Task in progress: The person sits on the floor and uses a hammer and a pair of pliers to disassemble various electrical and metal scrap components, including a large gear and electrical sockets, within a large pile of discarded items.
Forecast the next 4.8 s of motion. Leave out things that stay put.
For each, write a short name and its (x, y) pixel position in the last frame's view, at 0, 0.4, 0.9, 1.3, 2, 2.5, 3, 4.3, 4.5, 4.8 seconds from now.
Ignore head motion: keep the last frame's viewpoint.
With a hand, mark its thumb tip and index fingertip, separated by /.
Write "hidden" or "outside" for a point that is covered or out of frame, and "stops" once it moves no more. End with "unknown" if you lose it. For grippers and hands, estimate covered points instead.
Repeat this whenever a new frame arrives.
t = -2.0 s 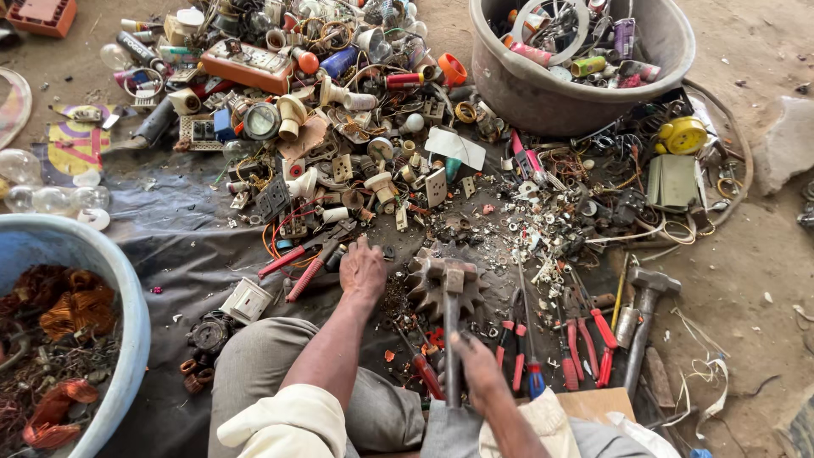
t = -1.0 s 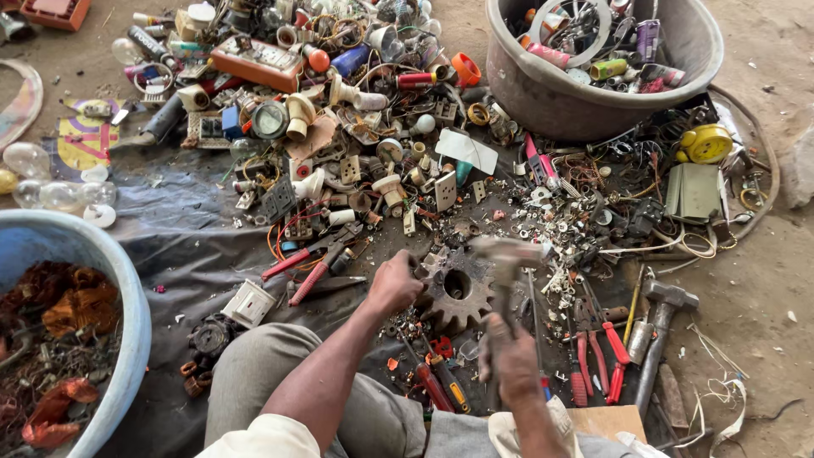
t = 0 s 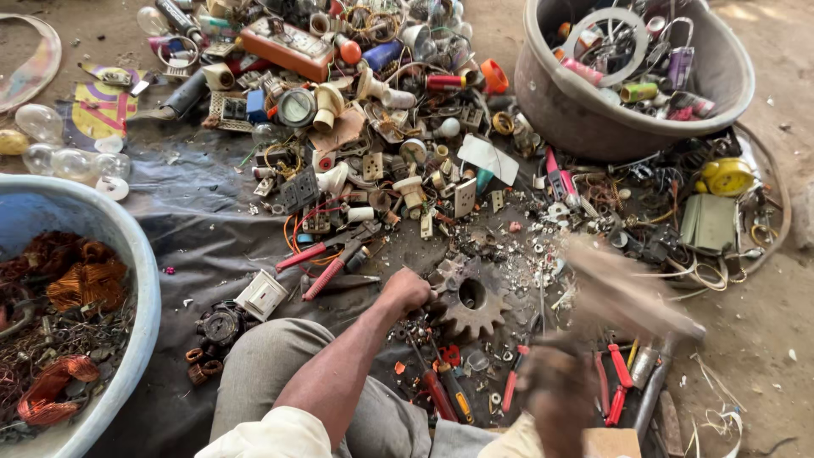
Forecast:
short steel-handled hammer: (610, 312) (474, 314) (532, 303) (681, 288) (667, 372) (521, 298) (497, 354) (488, 364) (491, 359) (495, 358)
small metal strip component: (436, 291) (437, 293) (441, 285) (439, 290) (437, 296) (431, 293) (429, 292) (17, 366) stops
left hand: (430, 294)/(424, 302) (427, 291)/(423, 293) (430, 289)/(419, 292) (422, 290)/(416, 296) (421, 296)/(414, 300) (412, 302)/(414, 301) (435, 293)/(437, 285) (385, 298)/(384, 295) (411, 293)/(412, 286) (413, 272)/(410, 278)
right hand: (545, 358)/(529, 347) (472, 340)/(483, 345) (473, 333)/(481, 342) (544, 350)/(526, 349) (564, 370)/(554, 349) (503, 344)/(507, 345) (482, 369)/(476, 384) (456, 380)/(465, 380) (458, 383)/(465, 385) (457, 380)/(460, 385)

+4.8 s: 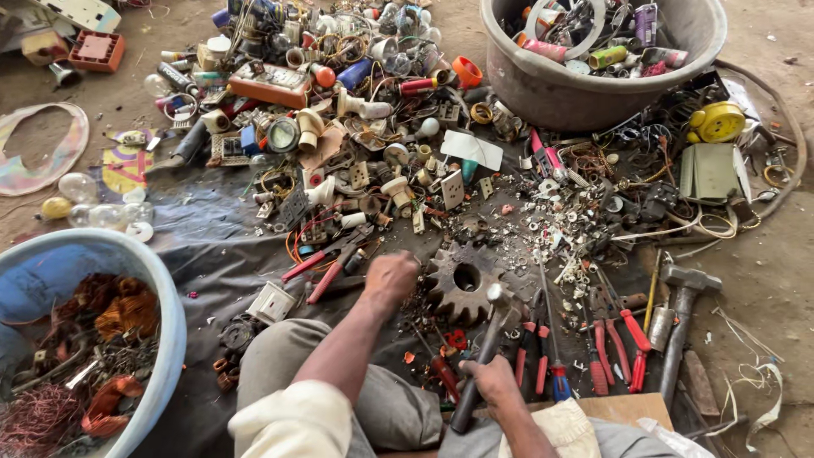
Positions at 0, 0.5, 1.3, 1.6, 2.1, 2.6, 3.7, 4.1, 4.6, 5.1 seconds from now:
short steel-handled hammer: (492, 336) (489, 337) (502, 340) (506, 325) stops
left hand: (406, 265)/(405, 272) (442, 211)/(444, 211) (329, 253)/(315, 243) (327, 246)/(312, 241) (362, 247)/(360, 245) (355, 239)/(349, 235) (370, 248)/(360, 243) (374, 248)/(364, 242) (370, 263)/(360, 258) (370, 280)/(360, 269)
right hand: (462, 363)/(466, 369) (461, 358)/(464, 363) (498, 341)/(517, 334) (560, 347)/(567, 338) (529, 347)/(540, 336) (567, 369)/(583, 360) (448, 329)/(460, 303) (452, 322)/(462, 301) (458, 326)/(472, 305) (456, 327)/(467, 308)

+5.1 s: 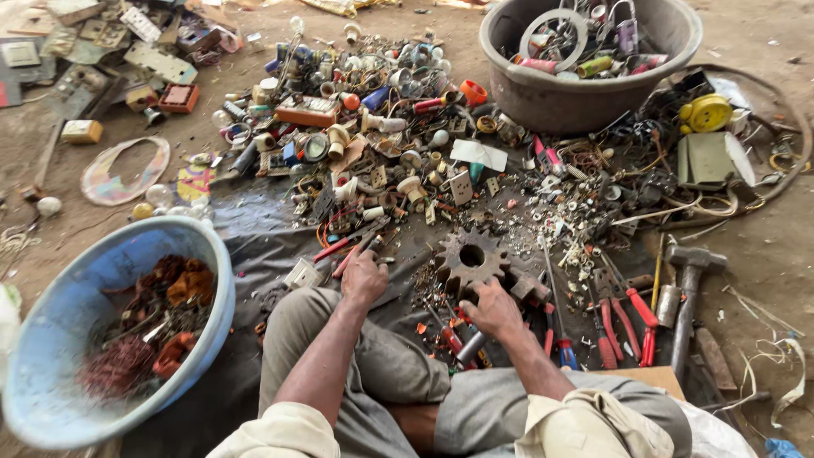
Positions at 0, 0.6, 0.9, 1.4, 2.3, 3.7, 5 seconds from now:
small orange circuit board: hidden hidden hidden hidden hidden (392, 197) (436, 272)
left hand: (384, 264)/(375, 256) (415, 280)/(406, 272) (421, 285)/(410, 272) (405, 281)/(401, 267) (382, 137)/(377, 142) (389, 208)/(389, 208) (416, 265)/(431, 257)
right hand: (461, 305)/(472, 290) (436, 313)/(446, 290) (431, 323)/(440, 301) (436, 330)/(441, 309) (430, 341)/(426, 320) (425, 324)/(423, 304) (450, 276)/(451, 267)

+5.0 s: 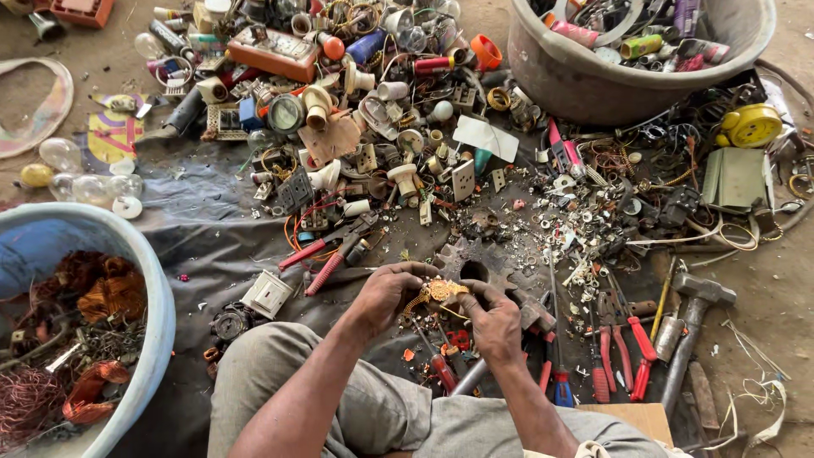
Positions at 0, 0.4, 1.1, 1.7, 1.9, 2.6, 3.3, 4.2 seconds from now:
small orange circuit board: (443, 290) (441, 289) (435, 283) (436, 285) (435, 303) (442, 300) (427, 291) (374, 258)
thin yellow wires: (417, 303) (416, 302) (415, 304) (441, 295) (428, 310) (438, 319) (446, 311) (390, 285)
left hand: (420, 282)/(438, 274) (414, 267)/(436, 271) (415, 263)/(435, 273) (429, 282)/(432, 278) (446, 287)/(438, 290) (438, 295)/(438, 299) (427, 290)/(426, 291) (383, 255)/(378, 255)
right hand: (459, 297)/(459, 283) (462, 297)/(462, 287) (465, 293)/(462, 287) (461, 302)/(449, 294) (458, 305)/(451, 298) (451, 308)/(445, 298) (468, 295)/(468, 287) (524, 349)/(546, 345)

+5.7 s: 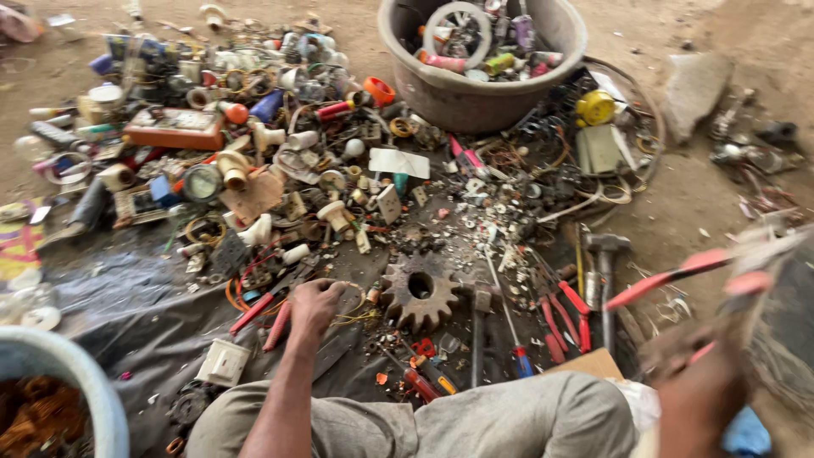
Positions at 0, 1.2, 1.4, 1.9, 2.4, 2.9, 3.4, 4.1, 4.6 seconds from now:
red and black handled pliers: (712, 286) (384, 340) (393, 328) (397, 325) (389, 319) (391, 322) (395, 313) (379, 325) (404, 304)
small orange circuit board: (331, 286) (351, 287) (357, 286) (359, 288) (361, 293) (361, 295) (365, 285) (367, 296) (341, 293)
thin yellow wires: (352, 307) (356, 303) (364, 311) (369, 313) (371, 320) (376, 319) (383, 301) (390, 305) (377, 305)
left hand: (343, 284)/(341, 287) (348, 277)/(350, 283) (354, 280)/(354, 286) (364, 282)/(363, 289) (358, 285)/(357, 291) (361, 294)/(358, 295) (362, 300)/(362, 295) (366, 291)/(373, 286) (326, 272)/(347, 276)
right hand: (693, 374)/(667, 367) (402, 380)/(377, 354) (409, 373)/(392, 359) (406, 367)/(394, 350) (392, 361)/(391, 353) (386, 353)/(393, 348) (390, 353)/(392, 336) (376, 369)/(379, 352) (403, 339)/(396, 339)

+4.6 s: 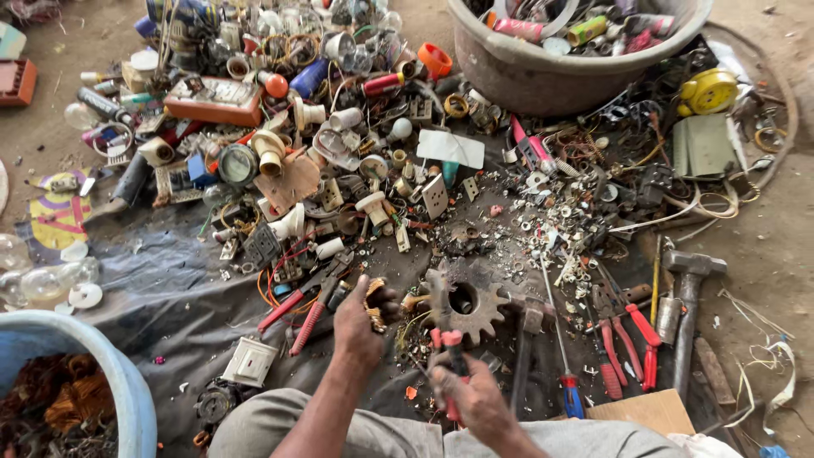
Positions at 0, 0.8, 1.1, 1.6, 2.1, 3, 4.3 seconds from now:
red and black handled pliers: (445, 343) (567, 278) (480, 337) (435, 348) (440, 346) (429, 352) (435, 347)
small orange circuit board: (375, 303) (383, 293) (382, 286) (392, 279) (379, 299) (397, 293) (402, 297)
thin yellow wires: (413, 331) (596, 279) stops
left hand: (361, 278)/(383, 284) (374, 285)/(369, 268) (372, 282)/(366, 257) (379, 292)/(375, 243) (374, 297)/(361, 266) (389, 293)/(386, 268) (400, 295)/(398, 274)
right hand: (439, 371)/(431, 367) (565, 295)/(555, 288) (477, 384)/(472, 369) (439, 392)/(429, 375) (439, 390)/(431, 374) (441, 401)/(418, 383) (441, 396)/(429, 384)

